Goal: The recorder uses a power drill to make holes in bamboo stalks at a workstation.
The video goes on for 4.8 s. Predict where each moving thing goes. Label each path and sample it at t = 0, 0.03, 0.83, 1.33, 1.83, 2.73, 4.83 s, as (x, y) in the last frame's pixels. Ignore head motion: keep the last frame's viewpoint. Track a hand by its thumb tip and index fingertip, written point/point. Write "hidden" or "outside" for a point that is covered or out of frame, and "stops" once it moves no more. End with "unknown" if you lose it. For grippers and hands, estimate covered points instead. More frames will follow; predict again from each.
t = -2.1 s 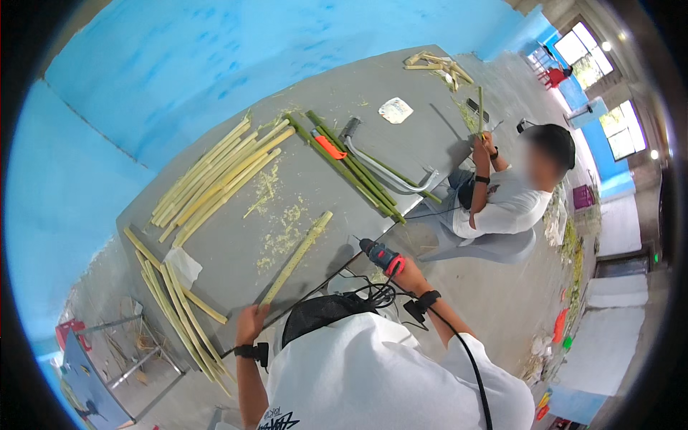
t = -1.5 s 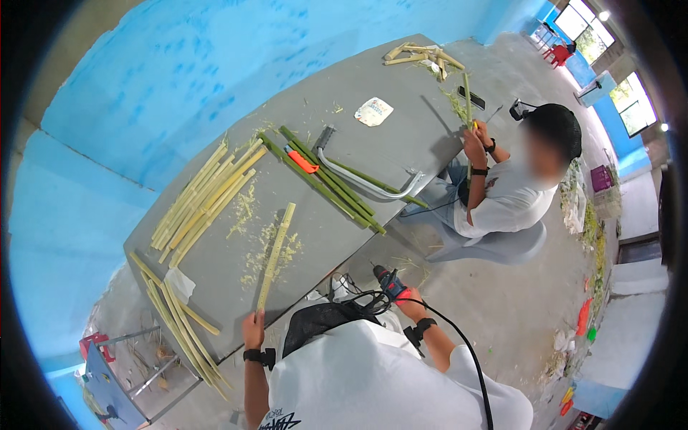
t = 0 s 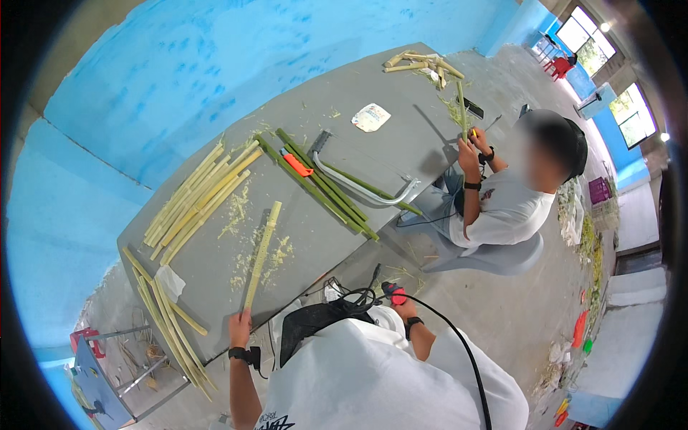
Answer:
red and blue cordless drill: (394, 293) (394, 294) (392, 299) (393, 299) (398, 300) (398, 296) (395, 335)
peeled pale bamboo stalk: (259, 260) (259, 261) (257, 261) (258, 260) (275, 269) (268, 271) (216, 223)
left hand: (247, 309)/(249, 323) (247, 309)/(249, 323) (245, 308)/(248, 322) (245, 307)/(248, 322) (258, 315)/(252, 325) (248, 312)/(242, 316) (205, 247)/(197, 243)
right hand: (389, 304)/(394, 302) (389, 304)/(394, 302) (385, 307)/(393, 303) (389, 307)/(395, 305) (392, 307)/(397, 305) (392, 304)/(397, 304) (386, 345)/(387, 347)

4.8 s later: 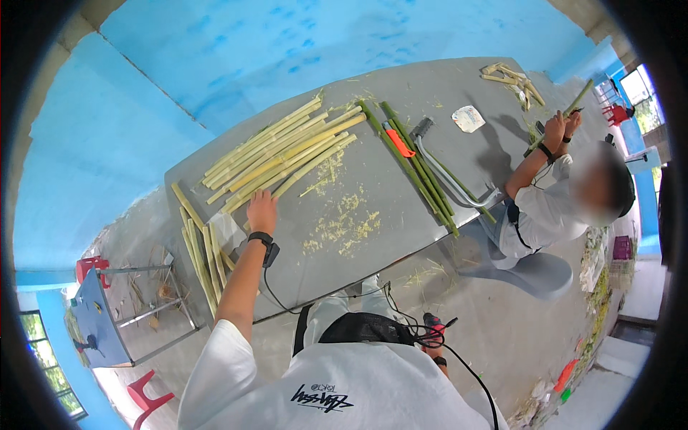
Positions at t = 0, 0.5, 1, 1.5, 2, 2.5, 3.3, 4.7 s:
peeled pale bamboo stalk: (295, 177) (295, 177) (307, 190) (302, 185) (282, 187) (289, 205) (308, 236) (280, 222)
left hand: (276, 200)/(267, 194) (288, 189)/(284, 182) (296, 203)/(296, 196) (296, 200)/(292, 193) (272, 199)/(270, 192) (273, 224)/(271, 217) (283, 264)/(281, 258) (266, 256)/(262, 253)

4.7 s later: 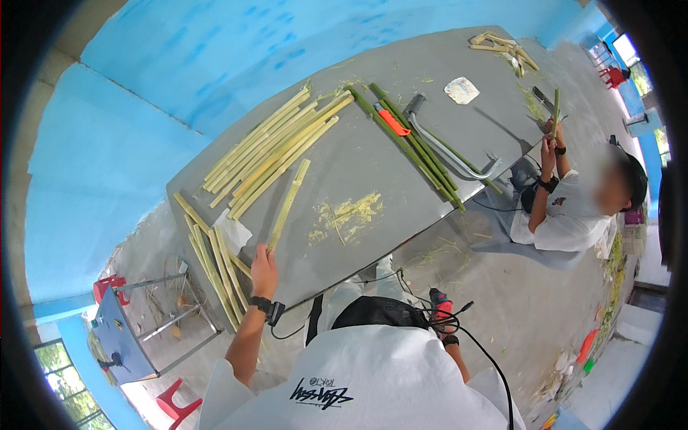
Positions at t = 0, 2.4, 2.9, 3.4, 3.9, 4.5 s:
red and blue cordless drill: (442, 306) (488, 293) (482, 289) (484, 286) (479, 296) (445, 340)
peeled pale bamboo stalk: (283, 217) (348, 249) (325, 288) (351, 267) (314, 245) (419, 281)
left hand: (273, 252)/(268, 250) (361, 278)/(356, 278) (347, 309)/(339, 312) (368, 298)/(362, 299) (313, 274)/(306, 266) (394, 296)/(394, 288)
right hand: (430, 315)/(429, 317) (480, 307)/(483, 306) (475, 302)/(478, 300) (470, 292)/(473, 290) (468, 309)/(471, 307) (430, 348)/(434, 346)

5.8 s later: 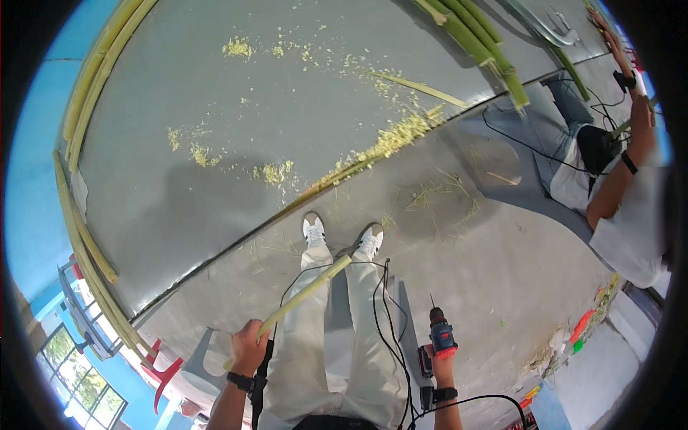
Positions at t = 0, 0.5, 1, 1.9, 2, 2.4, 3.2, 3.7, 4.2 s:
red and blue cordless drill: (441, 333) (442, 339) (449, 334) (437, 307) (445, 315) (477, 314) (502, 308) (475, 317) (470, 321)
peeled pale bamboo stalk: (296, 301) (307, 304) (297, 314) (209, 233) (242, 246) (239, 227) (209, 203) (213, 198) (223, 192)
left hand: (269, 331)/(263, 329) (283, 333)/(276, 332) (267, 344)/(259, 336) (196, 294)/(191, 280) (215, 298)/(212, 283) (191, 290)/(188, 267) (158, 250)/(160, 242) (159, 241)/(162, 236) (166, 234)/(168, 230)
right hand: (426, 347)/(429, 343) (428, 354)/(433, 349) (436, 348)/(442, 349) (429, 322)/(440, 299) (420, 336)/(438, 315) (455, 336)/(467, 323) (478, 326)/(489, 317) (452, 330)/(465, 324) (446, 334)/(457, 328)

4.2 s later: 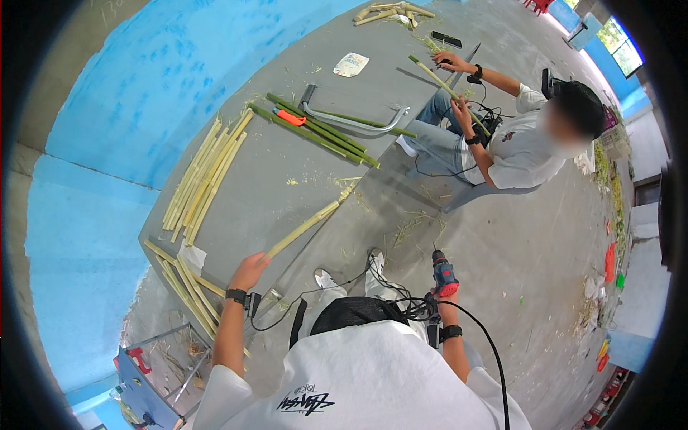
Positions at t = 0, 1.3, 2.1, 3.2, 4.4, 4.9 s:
red and blue cordless drill: (444, 275) (435, 265) (418, 279) (445, 275) (329, 185) (322, 186)
peeled pale bamboo stalk: (291, 236) (279, 226) (332, 317) (338, 281) (272, 241) (273, 245)
left hand: (269, 259)/(264, 263) (268, 256)/(265, 262) (309, 334)/(304, 335) (325, 307)/(317, 310) (269, 261)/(265, 269) (270, 261)/(267, 271)
right hand: (434, 290)/(438, 283) (426, 279)/(430, 272) (416, 288)/(417, 281) (442, 289)/(446, 284) (341, 202)/(340, 194) (332, 202)/(335, 190)

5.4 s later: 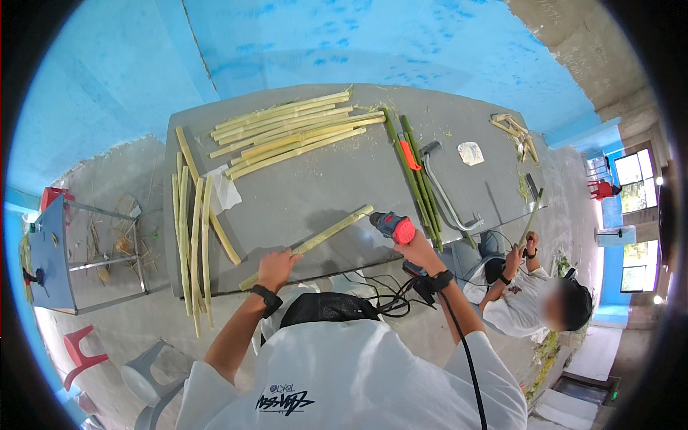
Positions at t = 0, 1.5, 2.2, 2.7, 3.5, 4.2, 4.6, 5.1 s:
red and blue cordless drill: (393, 227) (403, 216) (395, 214) (395, 211) (393, 211) (392, 210) (388, 209) (393, 211)
right hand: (393, 246)/(397, 239) (407, 234)/(409, 230) (399, 233)/(403, 231) stops

